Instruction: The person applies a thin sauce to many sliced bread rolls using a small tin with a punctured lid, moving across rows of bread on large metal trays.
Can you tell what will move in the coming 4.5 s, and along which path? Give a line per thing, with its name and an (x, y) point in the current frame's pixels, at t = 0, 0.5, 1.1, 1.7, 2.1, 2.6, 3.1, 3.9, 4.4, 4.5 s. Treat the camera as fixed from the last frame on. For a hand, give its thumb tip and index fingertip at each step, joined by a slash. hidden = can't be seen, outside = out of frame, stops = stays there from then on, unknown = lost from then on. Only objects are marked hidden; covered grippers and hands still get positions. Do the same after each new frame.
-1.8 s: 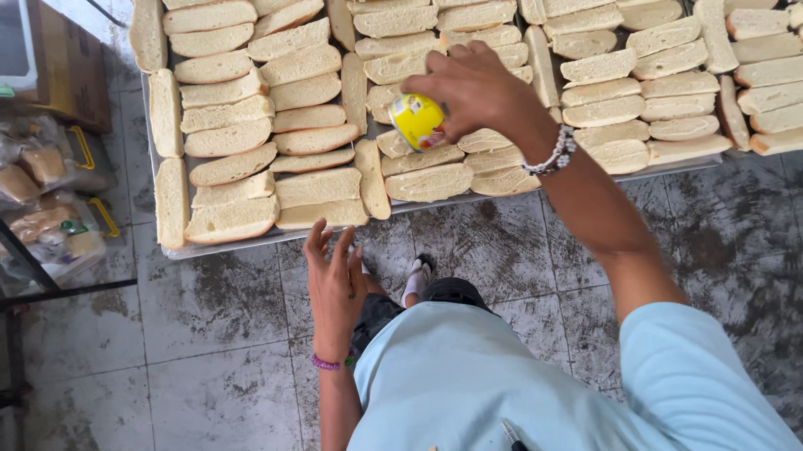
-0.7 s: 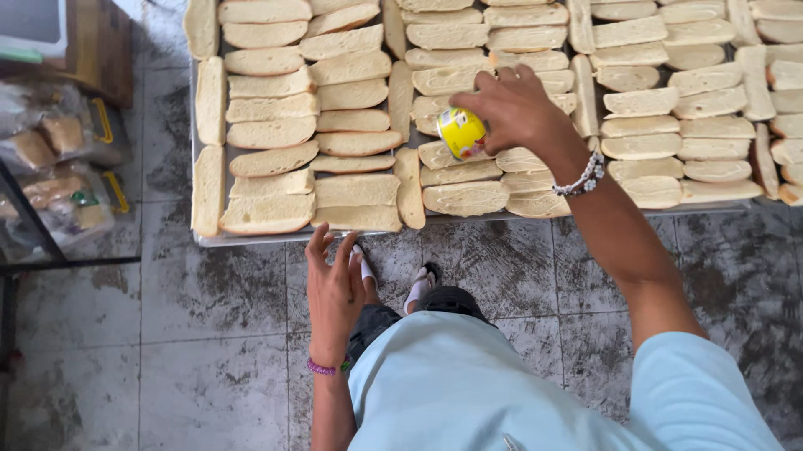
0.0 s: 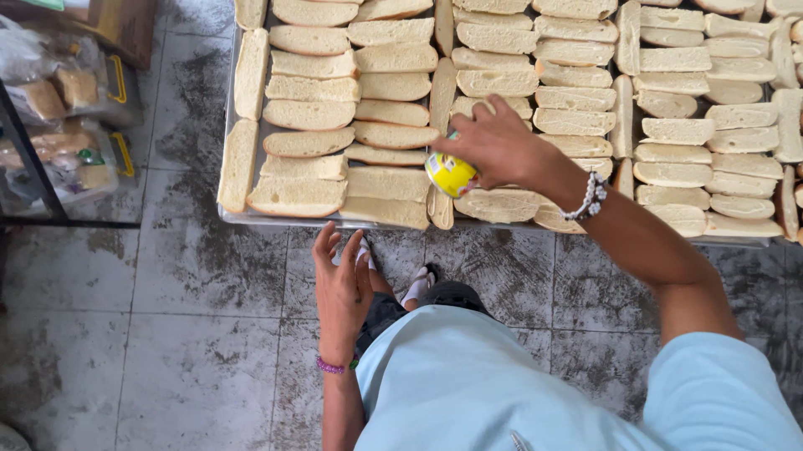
small yellow tin can: (452, 170) (504, 85) (499, 15) (525, 146) (523, 192) (463, 197) (359, 188) (417, 190) (376, 183) (348, 175)
left hand: (363, 255)/(359, 230) (372, 233)/(370, 206) (365, 216)/(363, 185) (380, 236)/(381, 211) (373, 253)/(373, 227) (339, 267)/(336, 243) (301, 277)/(293, 253) (312, 246)/(312, 221) (306, 243)/(308, 220) (304, 243)/(306, 221)
right hand: (482, 190)/(435, 149) (523, 104)/(495, 59) (519, 40)/outside (552, 169)/(517, 118) (549, 217)/(517, 164) (491, 211)/(448, 170) (396, 202)/(335, 167) (449, 208)/(407, 164) (400, 209)/(371, 154) (376, 200)/(347, 148)

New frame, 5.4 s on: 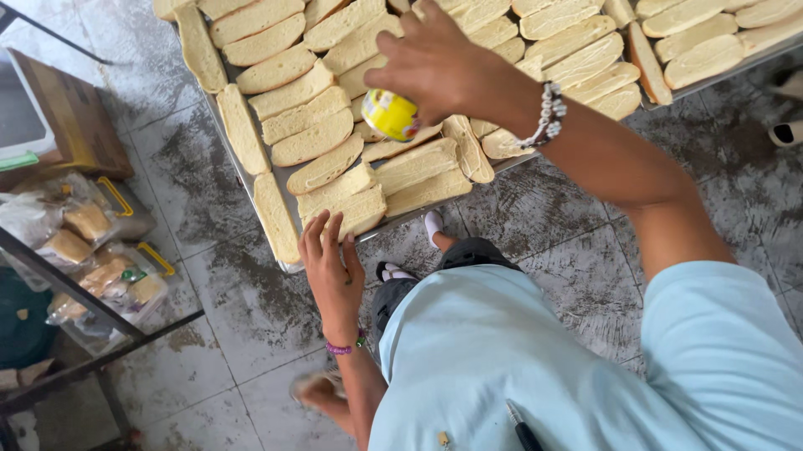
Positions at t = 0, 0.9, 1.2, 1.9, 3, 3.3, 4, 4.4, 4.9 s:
small yellow tin can: (391, 113) (309, 130) (365, 118) (415, 115) (495, 41) (442, 63) (367, 86) (459, 30) (387, 46)
left hand: (346, 235)/(339, 213) (348, 233)/(340, 211) (348, 225)/(339, 203) (372, 217)/(366, 194) (377, 218)/(373, 196) (377, 218)/(373, 195) (373, 218)/(369, 196) (378, 220)/(373, 196) (375, 224)/(368, 200)
right hand: (423, 125)/(376, 83) (344, 144)/(294, 101) (395, 139)/(346, 88) (447, 130)/(403, 79) (509, 68)/(493, 7) (466, 89)/(440, 28) (400, 110)/(358, 54) (495, 50)/(467, 6) (427, 62)/(387, 11)

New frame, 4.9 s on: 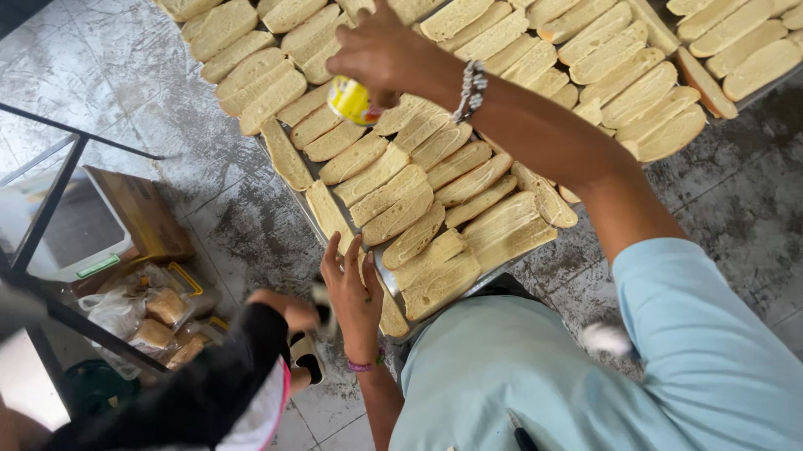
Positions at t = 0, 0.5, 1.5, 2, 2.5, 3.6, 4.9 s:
small yellow tin can: (355, 99) (328, 91) (289, 85) (334, 52) (343, 50) (350, 188) (393, 275)
left hand: (369, 257)/(358, 237) (366, 260)/(355, 241) (358, 267)/(349, 247) (356, 267)/(347, 248) (354, 270)/(345, 251) (344, 278)/(331, 262) (353, 300)/(339, 282)
right hand: (393, 105)/(350, 71) (366, 104)/(322, 66) (328, 90)/(281, 56) (370, 59)/(328, 28) (381, 61)/(339, 34) (377, 197)/(328, 175) (428, 262)/(364, 267)

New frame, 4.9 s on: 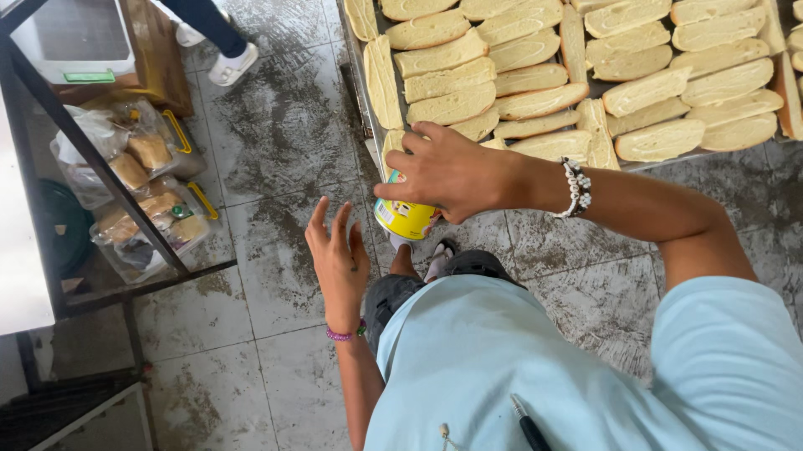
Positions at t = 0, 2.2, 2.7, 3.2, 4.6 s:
small yellow tin can: (406, 212) hidden hidden outside outside
left hand: (354, 226)/(347, 202) outside (796, 313)/outside (427, 184)/(436, 178) (416, 179)/(419, 165)

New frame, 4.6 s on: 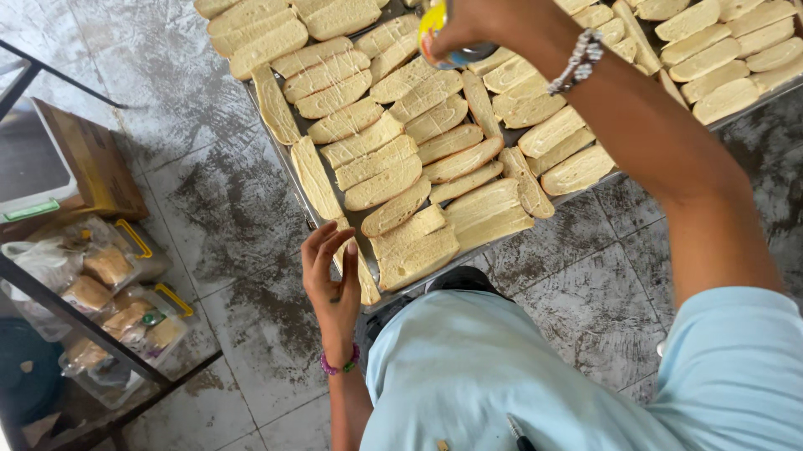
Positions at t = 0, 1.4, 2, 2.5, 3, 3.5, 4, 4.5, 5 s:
small yellow tin can: (452, 35) (350, 233) (425, 246) (515, 176) (575, 83) outside outside outside outside
left hand: (349, 244)/(349, 230) (321, 313)/(314, 300) (328, 305)/(321, 293) (370, 261)/(361, 245) (403, 228)/(399, 212) (413, 204)/(407, 182) (428, 169)/(419, 153) (427, 150)/(417, 131) (430, 151)/(421, 132)
right hand: (425, 50)/(461, 31) (356, 262)/(342, 203) (448, 266)/(414, 219) (519, 205)/(517, 148) (560, 108)/(576, 51) (509, 17)/outside outside outside outside

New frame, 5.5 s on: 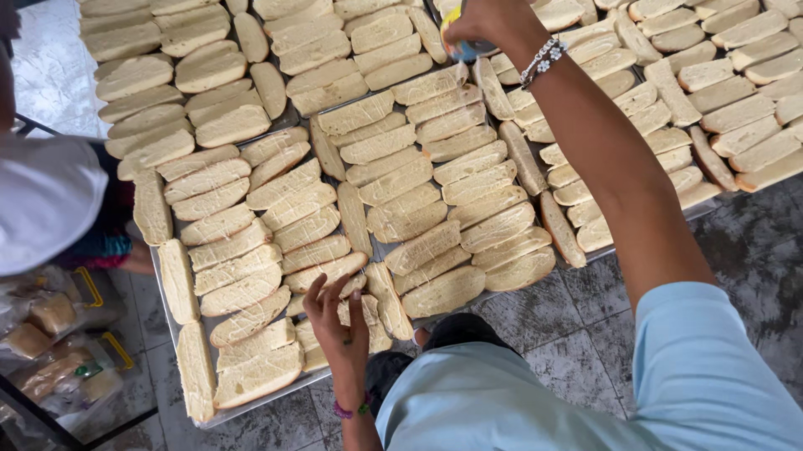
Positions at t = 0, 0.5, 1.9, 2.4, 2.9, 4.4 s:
small yellow tin can: (464, 38) (503, 90) (384, 124) (453, 169) (521, 139) (554, 67)
left hand: (354, 293)/(347, 276) (360, 298)/(354, 281) (358, 323)/(352, 308) (412, 308)/(410, 290) (456, 298)/(453, 282) (499, 251)/(496, 233)
right hand: (455, 47)/(474, 26) (485, 88)/(501, 60) (383, 127)/(383, 104) (443, 174)/(447, 148) (520, 156)/(528, 135) (552, 91)/(558, 59)

